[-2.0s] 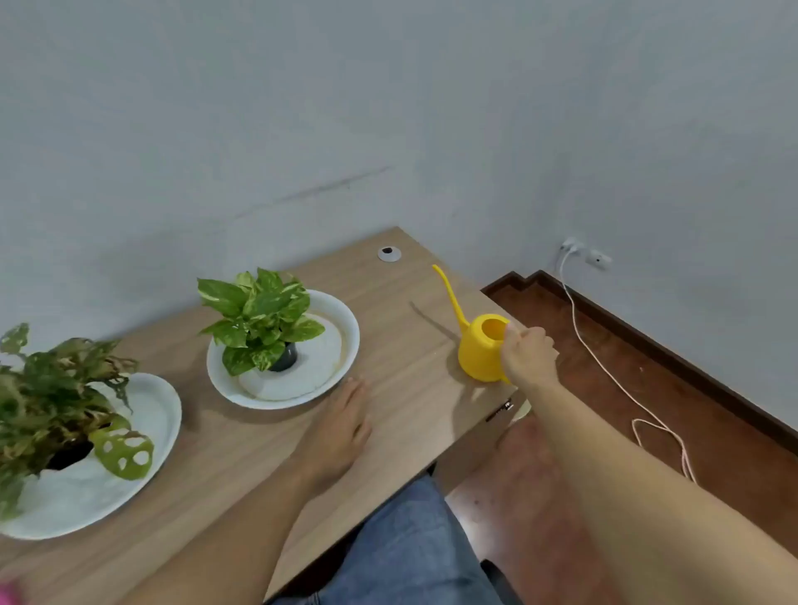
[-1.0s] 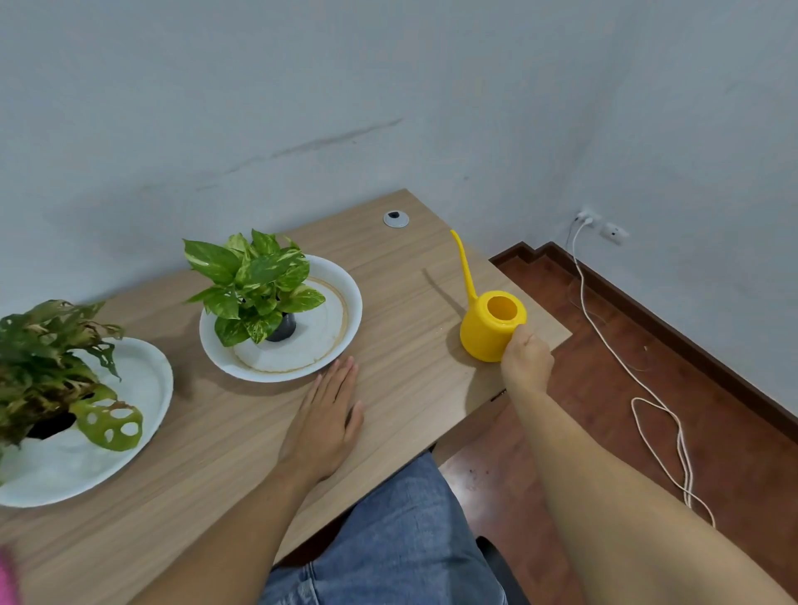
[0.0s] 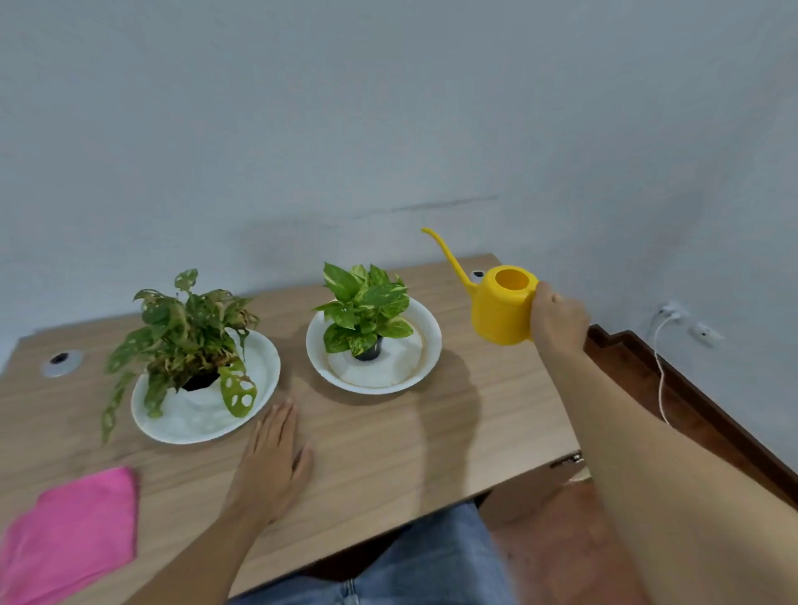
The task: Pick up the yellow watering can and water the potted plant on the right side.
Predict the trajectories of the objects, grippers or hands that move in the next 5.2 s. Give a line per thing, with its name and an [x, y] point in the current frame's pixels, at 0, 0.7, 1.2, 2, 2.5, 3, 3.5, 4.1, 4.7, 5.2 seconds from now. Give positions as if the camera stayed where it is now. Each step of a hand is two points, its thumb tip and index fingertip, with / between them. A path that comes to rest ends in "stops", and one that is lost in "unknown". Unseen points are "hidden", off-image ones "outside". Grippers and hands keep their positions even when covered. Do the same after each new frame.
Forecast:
yellow watering can: [504, 306] [466, 285] [476, 280] [480, 287] [521, 296] [500, 286] [488, 290] [433, 283] [381, 275] [333, 270]
left hand: [305, 444]/[290, 407] [294, 450]/[274, 415] [295, 451]/[274, 414] [295, 451]/[274, 415] [295, 451]/[274, 416] [294, 453]/[274, 416] [294, 455]/[274, 417] [266, 479]/[252, 435] [255, 485]/[242, 443] [246, 494]/[230, 449]
right hand: [548, 287]/[538, 316] [501, 245]/[510, 275] [509, 236]/[524, 265] [506, 240]/[534, 264] [551, 248]/[581, 272] [532, 241]/[556, 266] [517, 238]/[531, 266] [460, 232]/[479, 257] [403, 222]/[426, 243] [347, 215]/[374, 233]

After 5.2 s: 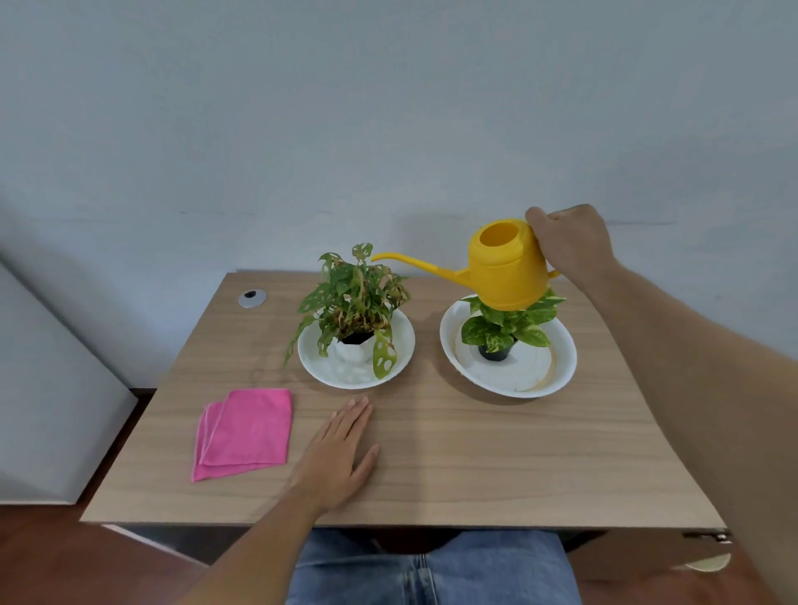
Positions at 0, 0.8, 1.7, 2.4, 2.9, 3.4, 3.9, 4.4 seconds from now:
yellow watering can: [507, 266] [556, 290] [490, 258] [521, 274] [546, 323] [603, 389] [646, 435] [664, 437]
left hand: [375, 444]/[367, 403] [373, 446]/[365, 405] [373, 446]/[365, 405] [374, 445]/[365, 405] [373, 445]/[364, 404] [384, 448]/[373, 411] [439, 448]/[433, 408] [452, 441]/[446, 398]
right hand: [535, 216]/[562, 238] [590, 238]/[615, 265] [516, 208]/[537, 229] [553, 225]/[575, 247] [585, 277]/[600, 307] [664, 364]/[656, 400] [717, 430]/[689, 457] [726, 452]/[695, 467]

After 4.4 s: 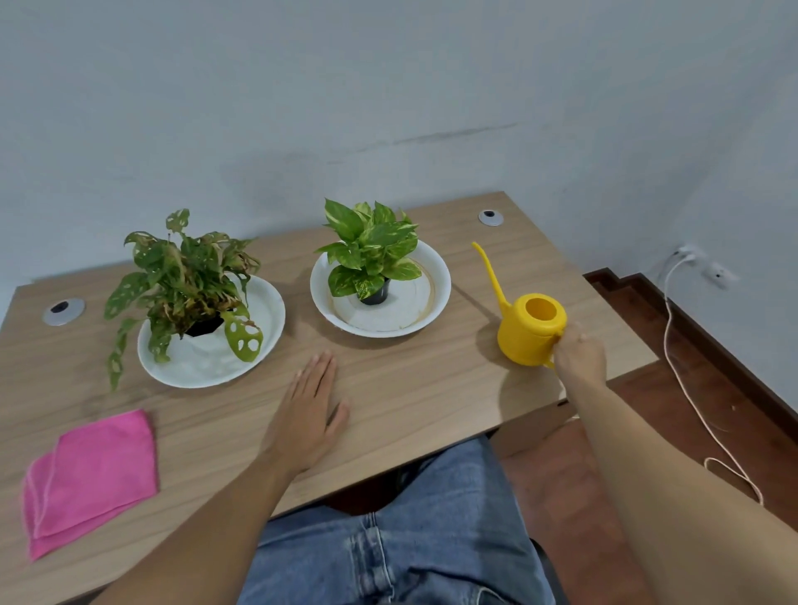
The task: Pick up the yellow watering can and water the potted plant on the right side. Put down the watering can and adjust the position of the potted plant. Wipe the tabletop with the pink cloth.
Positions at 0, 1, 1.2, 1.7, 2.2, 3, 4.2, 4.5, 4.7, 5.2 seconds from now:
leafy pothos plant in black pot on white dish: [377, 269] [377, 269] [377, 269] [378, 265] [382, 263] [387, 257] [394, 260] stops
pink cloth: [92, 478] [92, 478] [92, 478] [92, 478] [92, 478] [92, 478] [103, 469] [112, 468] [153, 455] [274, 408]
left hand: [344, 400]/[330, 359] [311, 392]/[297, 352] [265, 389]/[253, 357] [211, 408]/[221, 374] [202, 402]/[217, 373] [194, 387]/[194, 362] [13, 488]/[11, 459] [28, 486]/[10, 459] [74, 454]/[40, 432] [187, 405]/[158, 380]
right hand: [575, 329]/[556, 349] [469, 311]/[473, 301] [412, 318]/[413, 304] [351, 339]/[356, 337] [362, 334]/[366, 341] [340, 328]/[342, 325] [49, 486]/[46, 446] [60, 486]/[53, 447] [111, 466]/[102, 429] [247, 411]/[239, 376]

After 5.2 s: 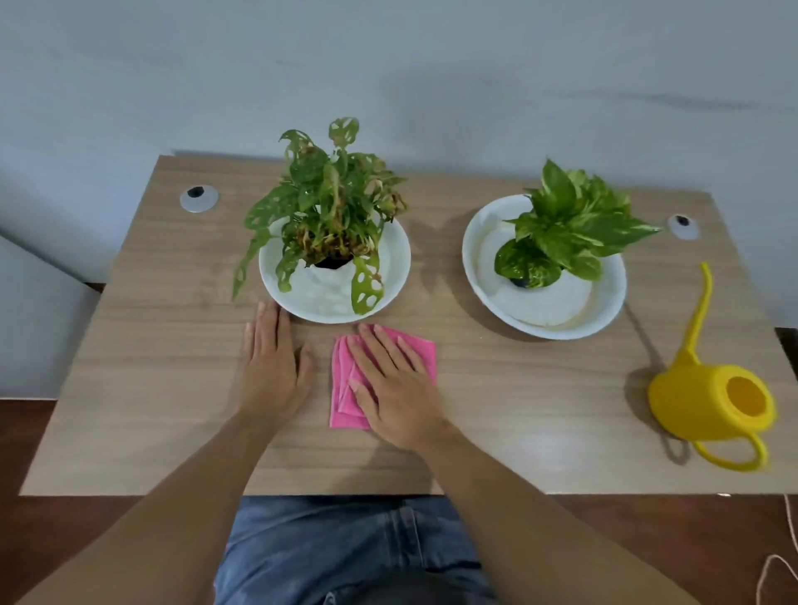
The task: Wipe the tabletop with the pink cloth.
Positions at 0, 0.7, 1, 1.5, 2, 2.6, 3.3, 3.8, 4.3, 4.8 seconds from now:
pink cloth: [382, 379] [413, 354] [463, 357] [412, 320] [446, 323] [398, 345] [430, 298] [506, 363] [448, 336] [542, 379]
left hand: [302, 348]/[278, 309] [332, 346]/[289, 309] [333, 343]/[288, 308] [331, 343]/[290, 310] [332, 344]/[291, 310] [325, 342]/[289, 307] [330, 343]/[290, 309] [330, 344]/[288, 312] [330, 347]/[292, 310] [342, 364]/[301, 314]
right hand: [359, 378]/[358, 337] [390, 350]/[394, 311] [440, 358]/[440, 316] [390, 316]/[404, 284] [426, 320]/[437, 284] [370, 345]/[392, 308] [407, 299]/[424, 265] [483, 365]/[484, 320] [427, 333]/[429, 292] [521, 380]/[519, 336]

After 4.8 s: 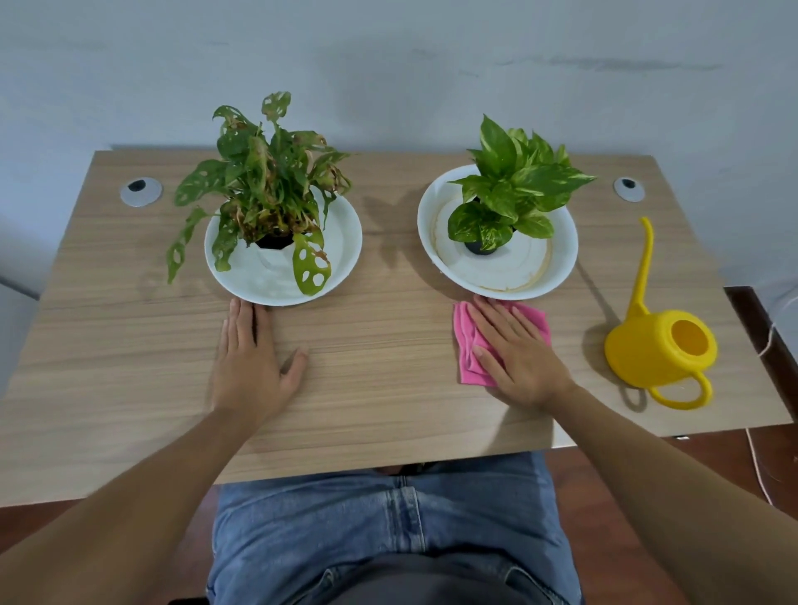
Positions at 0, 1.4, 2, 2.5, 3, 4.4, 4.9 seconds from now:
pink cloth: [501, 343] [465, 331] [383, 316] [266, 360] [320, 355] [446, 334] [400, 315]
left hand: [300, 346]/[254, 299] [291, 352]/[254, 304] [292, 352]/[255, 305] [199, 352]/[193, 318] [198, 356]/[188, 317] [213, 362]/[188, 319] [215, 363]/[191, 318]
right hand: [480, 345]/[475, 303] [444, 337]/[438, 295] [358, 320]/[362, 280] [233, 369]/[229, 322] [301, 367]/[285, 321] [426, 336]/[425, 293] [378, 319]/[377, 279]

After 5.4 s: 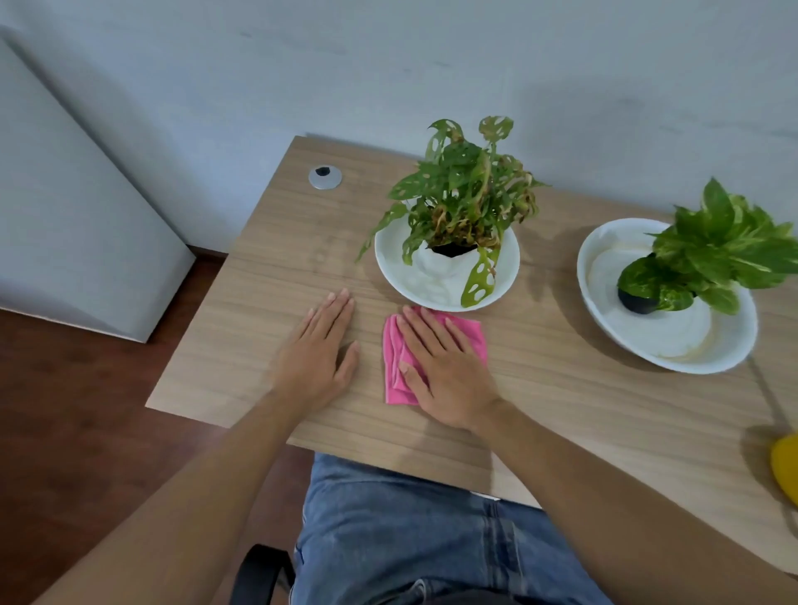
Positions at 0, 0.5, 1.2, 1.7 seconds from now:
pink cloth: [433, 358] [356, 339] [347, 346] [349, 344]
left hand: [354, 342]/[348, 299] [283, 335]/[276, 296] [312, 321]/[289, 287] [465, 373]/[464, 333]
right hand: [407, 359]/[407, 314] [330, 346]/[334, 302] [376, 361]/[373, 321] [523, 370]/[525, 334]

